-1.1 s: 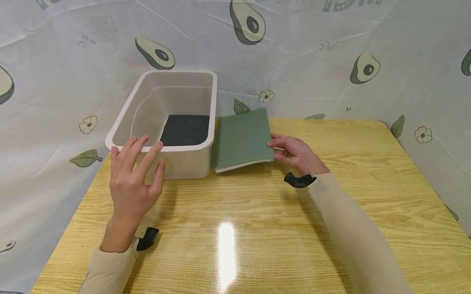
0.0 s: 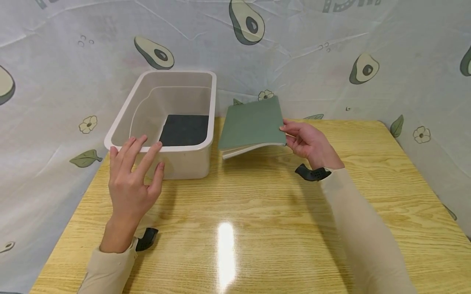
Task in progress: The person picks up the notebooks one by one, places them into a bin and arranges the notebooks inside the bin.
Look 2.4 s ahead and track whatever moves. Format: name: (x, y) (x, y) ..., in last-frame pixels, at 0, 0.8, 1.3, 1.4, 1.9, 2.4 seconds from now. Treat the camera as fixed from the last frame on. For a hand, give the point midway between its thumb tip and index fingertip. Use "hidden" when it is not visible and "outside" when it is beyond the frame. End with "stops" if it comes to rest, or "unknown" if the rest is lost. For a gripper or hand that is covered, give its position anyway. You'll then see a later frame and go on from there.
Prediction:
green notebook: (252, 125) (260, 95) (261, 79) (259, 75) (257, 60) (255, 59)
right hand: (277, 123) (288, 95) (290, 79) (290, 75) (289, 61) (288, 60)

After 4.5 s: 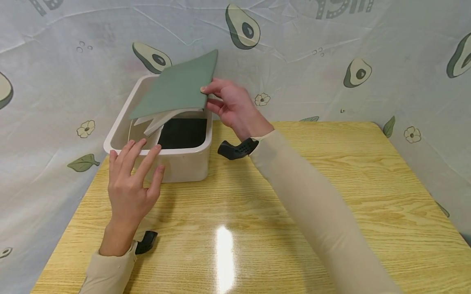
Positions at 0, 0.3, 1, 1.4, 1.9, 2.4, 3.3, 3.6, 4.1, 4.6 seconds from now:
green notebook: (177, 89) (173, 93) (177, 111) (178, 116) (184, 118) (183, 125) (180, 129) stops
right hand: (198, 85) (194, 88) (187, 104) (187, 112) (186, 113) (167, 106) (166, 101) (167, 103) (192, 101) (213, 119)

